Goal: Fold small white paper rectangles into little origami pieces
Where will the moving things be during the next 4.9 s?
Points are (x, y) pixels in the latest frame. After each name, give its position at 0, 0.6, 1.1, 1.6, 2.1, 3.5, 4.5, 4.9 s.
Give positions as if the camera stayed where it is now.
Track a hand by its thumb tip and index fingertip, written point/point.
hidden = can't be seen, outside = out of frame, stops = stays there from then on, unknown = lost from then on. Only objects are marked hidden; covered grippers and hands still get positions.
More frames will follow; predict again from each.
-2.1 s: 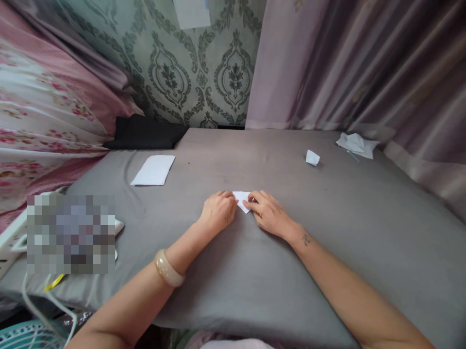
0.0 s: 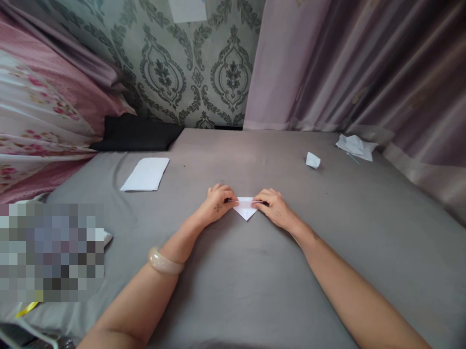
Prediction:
left hand: (238, 202)/(238, 204) (236, 205)/(238, 208) (230, 212)/(237, 212) (236, 218)/(239, 211) (233, 220)/(232, 218) (242, 205)/(241, 205) (238, 208)/(236, 211) (235, 204)/(234, 209)
right hand: (254, 203)/(251, 205) (259, 207)/(252, 209) (263, 211)/(256, 215) (243, 220)/(239, 203) (253, 213)/(258, 209) (257, 208)/(254, 209) (261, 209)/(258, 212) (262, 206)/(262, 211)

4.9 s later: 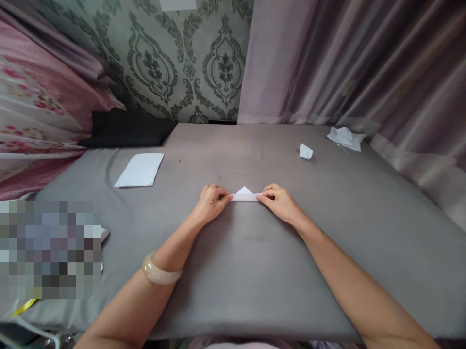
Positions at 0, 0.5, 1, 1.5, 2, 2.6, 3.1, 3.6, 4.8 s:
left hand: (231, 196)/(231, 201) (230, 196)/(227, 202) (231, 196)/(226, 203) (233, 198)/(244, 195) (240, 203)/(248, 200) (234, 211)/(236, 212) (226, 212)/(231, 214) (236, 202)/(234, 199) (247, 193)/(248, 192)
right hand: (258, 196)/(258, 202) (258, 196)/(262, 204) (257, 197)/(261, 203) (258, 198)/(261, 202) (267, 194)/(256, 191) (245, 211)/(243, 197) (256, 205)/(257, 208) (251, 198)/(250, 191) (255, 195)/(254, 193)

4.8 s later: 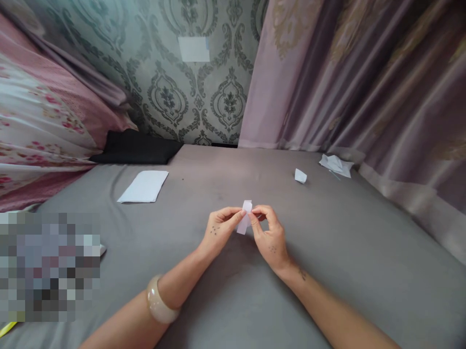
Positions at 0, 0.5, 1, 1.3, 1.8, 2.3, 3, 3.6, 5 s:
white paper being folded: (245, 217) (245, 222) (243, 215) (242, 214) (241, 216) (241, 220) (243, 223) (241, 229) (242, 230)
right hand: (253, 215)/(252, 213) (252, 214)/(248, 213) (249, 215)/(243, 207) (248, 212)/(243, 206) (248, 215)/(242, 205) (246, 213)/(241, 209) (248, 213)/(243, 213) (245, 215)/(241, 219) (244, 216)/(246, 213)

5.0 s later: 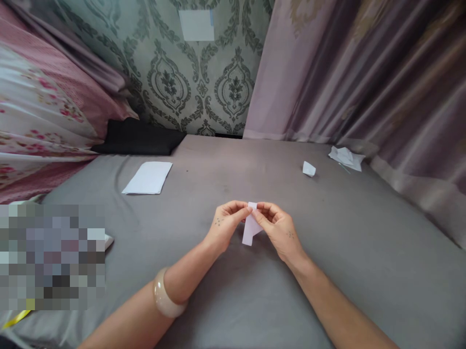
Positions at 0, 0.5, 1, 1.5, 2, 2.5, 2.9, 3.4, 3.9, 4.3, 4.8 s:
white paper being folded: (251, 225) (250, 230) (248, 232) (247, 231) (253, 231) (251, 234) (254, 235) (256, 235) (273, 237) (261, 201) (268, 211)
left hand: (253, 209)/(253, 210) (248, 210)/(248, 212) (246, 212)/(247, 212) (247, 209)/(249, 211) (252, 207)/(250, 212) (256, 208)/(253, 214) (255, 210)/(251, 214) (254, 209)/(253, 213) (256, 221)/(266, 219) (261, 218)/(258, 225) (265, 228)/(261, 235)
right hand: (253, 211)/(254, 207) (253, 213)/(250, 209) (256, 216)/(246, 210) (258, 222)/(245, 211) (263, 208)/(256, 211) (254, 212)/(249, 215) (254, 213)/(250, 218) (255, 216)/(252, 223) (262, 220)/(265, 223) (261, 213)/(256, 212) (269, 206)/(267, 208)

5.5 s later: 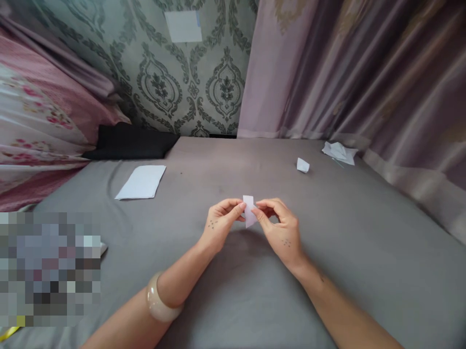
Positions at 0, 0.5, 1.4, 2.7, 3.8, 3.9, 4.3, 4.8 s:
white paper being folded: (250, 211) (248, 207) (246, 206) (249, 222) (242, 222) (241, 223) (244, 225) (244, 228)
left hand: (246, 206)/(246, 205) (244, 205)/(245, 204) (246, 204)/(249, 199) (248, 207)/(252, 205) (241, 201)/(243, 203) (241, 201)/(243, 204) (245, 206)/(244, 209) (240, 208)/(239, 215)
right hand: (256, 209)/(256, 207) (257, 214)/(248, 208) (250, 215)/(243, 197) (253, 206)/(246, 209) (244, 211)/(245, 206) (244, 210)/(242, 210) (246, 209)/(245, 209) (244, 212)/(241, 208)

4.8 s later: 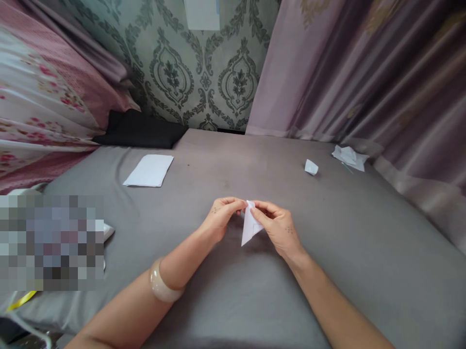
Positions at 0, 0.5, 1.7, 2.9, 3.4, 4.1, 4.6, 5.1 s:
white paper being folded: (250, 225) (248, 225) (245, 223) (252, 223) (256, 213) (259, 212) (255, 211) (251, 208)
left hand: (247, 204)/(246, 211) (246, 206)/(247, 209) (250, 198)/(247, 208) (255, 203)/(250, 206) (257, 207)/(256, 209) (258, 208)/(258, 211) (257, 209)/(257, 203) (252, 210)/(251, 210)
right hand: (252, 209)/(248, 204) (253, 210)/(245, 203) (258, 202)/(250, 211) (251, 207)/(250, 211) (261, 201)/(258, 203) (263, 200)/(260, 205) (260, 201)/(255, 202) (256, 204)/(253, 197)

